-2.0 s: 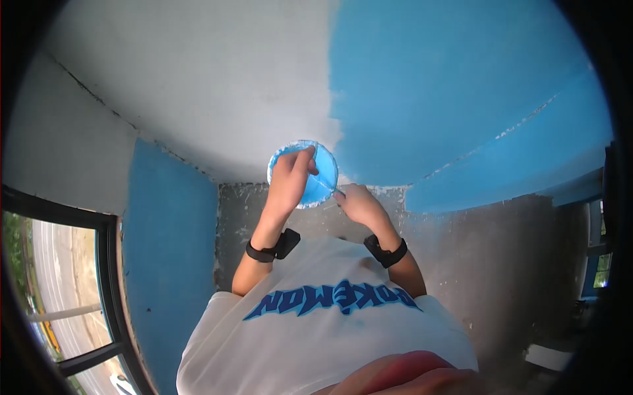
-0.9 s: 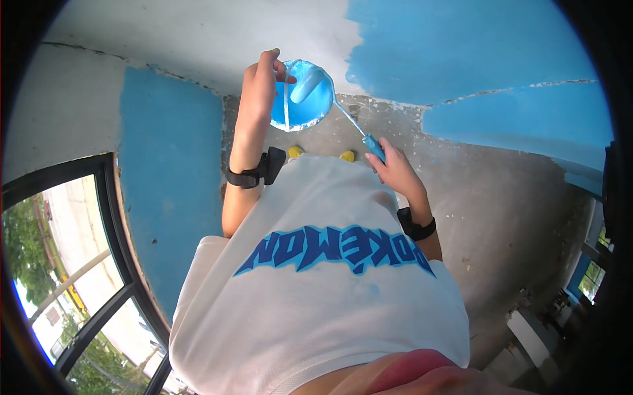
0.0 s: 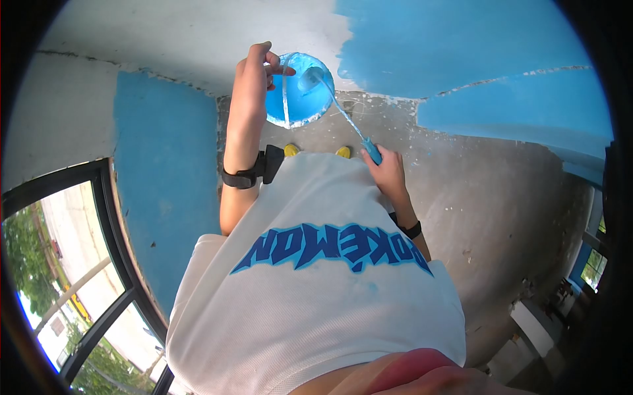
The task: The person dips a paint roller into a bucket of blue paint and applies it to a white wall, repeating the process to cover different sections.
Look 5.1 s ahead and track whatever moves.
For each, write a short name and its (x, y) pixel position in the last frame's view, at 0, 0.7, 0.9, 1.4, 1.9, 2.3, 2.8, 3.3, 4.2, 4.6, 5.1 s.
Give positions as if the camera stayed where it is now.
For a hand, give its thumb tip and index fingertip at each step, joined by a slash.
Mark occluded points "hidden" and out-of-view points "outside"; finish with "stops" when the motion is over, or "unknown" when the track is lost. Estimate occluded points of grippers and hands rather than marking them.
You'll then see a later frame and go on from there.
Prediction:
paint roller with blue handle: (341, 110) (350, 101) (346, 105) (350, 101) (346, 101) (346, 102) (344, 103) (345, 105) (358, 101) (361, 99) (347, 105)

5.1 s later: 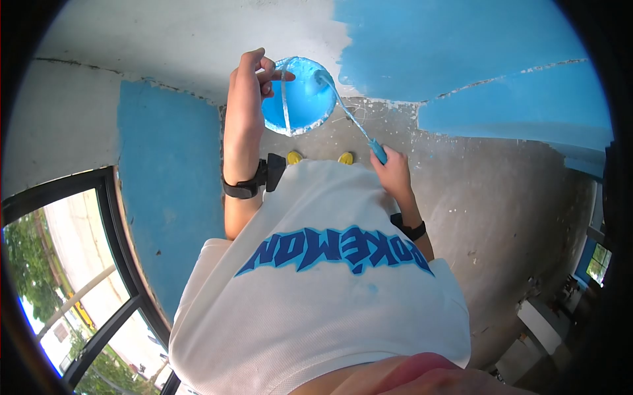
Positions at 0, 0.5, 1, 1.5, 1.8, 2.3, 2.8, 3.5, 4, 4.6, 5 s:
right hand: (375, 152)/(381, 156) (377, 152)/(381, 156) (374, 155)/(378, 158) (376, 156)/(381, 159) (377, 160)/(382, 163) (380, 158)/(385, 162) (376, 160)/(381, 164) (374, 158)/(379, 161) (373, 163)/(379, 167) stops

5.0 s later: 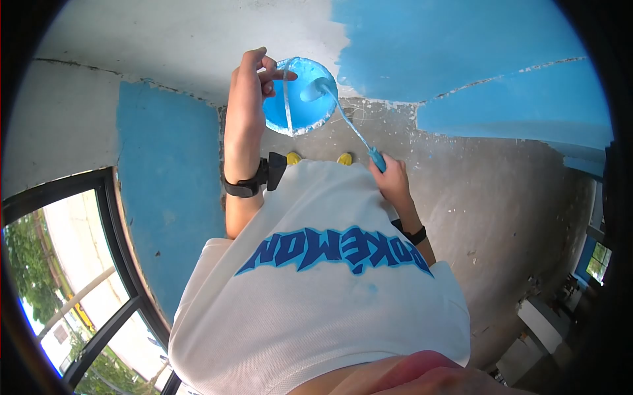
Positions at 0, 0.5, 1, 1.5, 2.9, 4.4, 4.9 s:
small bucket of blue paint: (300, 96) (298, 96) (296, 97) (293, 97) (294, 100) (288, 102) (300, 89)
paint roller with blue handle: (345, 118) (349, 112) (354, 116) (357, 108) hidden hidden hidden
left hand: (263, 52)/(271, 77) (263, 52)/(272, 76) (266, 52)/(275, 72) (256, 60)/(271, 76) (252, 55)/(265, 76) (222, 83)/(242, 97) (245, 56)/(263, 75)
right hand: (374, 162)/(380, 166) (373, 163)/(378, 167) (377, 168)/(384, 182) (386, 155)/(392, 176) unknown

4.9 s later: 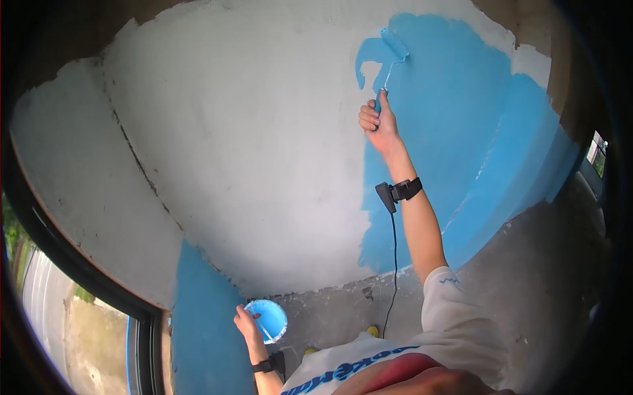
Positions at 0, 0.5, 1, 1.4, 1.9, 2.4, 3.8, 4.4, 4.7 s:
small bucket of blue paint: (265, 321) (264, 326) (266, 327) (269, 322) (268, 318) (263, 323) (277, 315) (256, 324) (259, 324)
paint roller with blue handle: (392, 66) (376, 89) (459, 80) (466, 64) (393, 28) (269, 36) (440, 44) (251, 66) (264, 64)
left hand: (240, 305)/(249, 314) (232, 309)/(243, 316) (237, 311)/(248, 318) (232, 312)/(244, 317) (232, 309)/(243, 312) (229, 312)/(242, 319) (236, 310)/(241, 311) (222, 317)/(236, 321) (224, 315)/(235, 314)
right hand: (385, 92)/(376, 106) (385, 119)/(384, 136) (489, 107)/(492, 122) (496, 88)/(502, 102) (445, 43)/(462, 50) (318, 38)/(345, 38) (485, 65)/(501, 78) (300, 67)/(327, 66) (317, 67)/(348, 71)

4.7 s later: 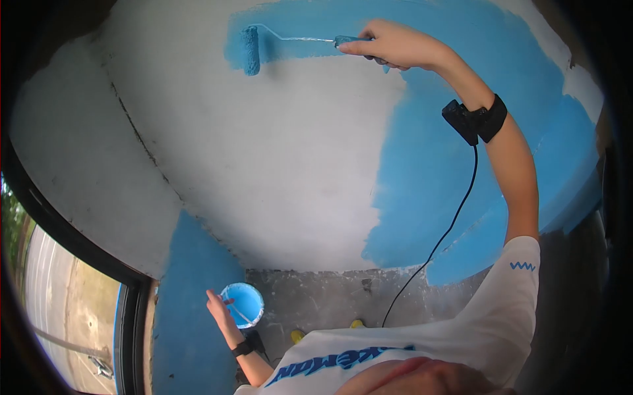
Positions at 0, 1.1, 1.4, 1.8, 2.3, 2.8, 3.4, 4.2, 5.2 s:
small bucket of blue paint: (241, 305) (285, 293) (263, 311) (242, 322) (271, 307) (293, 286) (250, 325) (263, 309) (257, 305)
paint roller with blue handle: (288, 39) (460, 75) (365, 58) (261, 63) (473, 92) (466, 101) (271, 82) (505, 76) outside
left hand: (209, 291)/(220, 291) (250, 275)/(261, 283) (229, 293)/(242, 301) (212, 306)/(224, 315) (240, 286)/(251, 295) (259, 271)/(269, 282) (222, 308)/(232, 317) (228, 293)/(238, 303) (229, 291)/(240, 299)
right hand: (345, 51)/(378, 61) (499, 105)/(512, 117) (417, 84)/(441, 92) (312, 77)/(348, 80) (512, 127)/(525, 144) (498, 132)/(509, 140) (319, 106)/(351, 103) (519, 119)/(510, 143) (473, 9)/(503, 24)

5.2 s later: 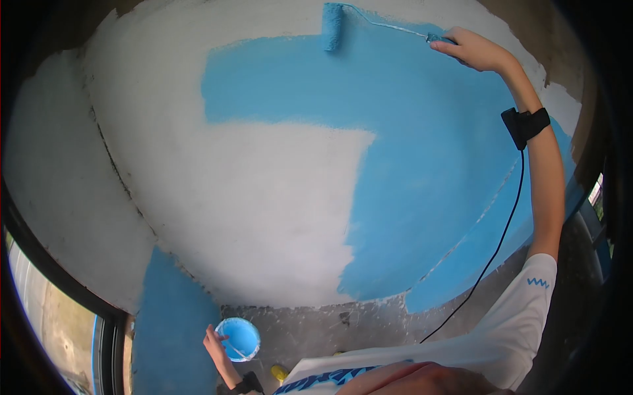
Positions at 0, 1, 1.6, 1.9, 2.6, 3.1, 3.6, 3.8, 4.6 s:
small bucket of blue paint: (237, 340) (235, 349) (248, 333) (243, 344) (199, 365) (198, 376) (221, 350) (227, 338) (220, 330)
paint roller with blue handle: (380, 25) (436, 68) (478, 76) (432, 49) (187, 50) (213, 119) (333, 270) (348, 270) (420, 112)
left hand: (208, 326)/(219, 334) (211, 331)/(221, 336) (217, 325)/(225, 325) (211, 333)/(224, 341) (175, 357)/(188, 365) (170, 364)/(184, 372) (182, 340)/(194, 348) (180, 328)/(190, 335) (182, 314)/(193, 321)
right hand: (434, 45)/(460, 55) (486, 97)/(507, 118) (511, 102)/(524, 118) (478, 73)/(500, 88) (226, 49)/(263, 42) (268, 150)/(304, 169) (342, 314)/(347, 322) (354, 317)/(360, 324) (413, 153)/(411, 170)

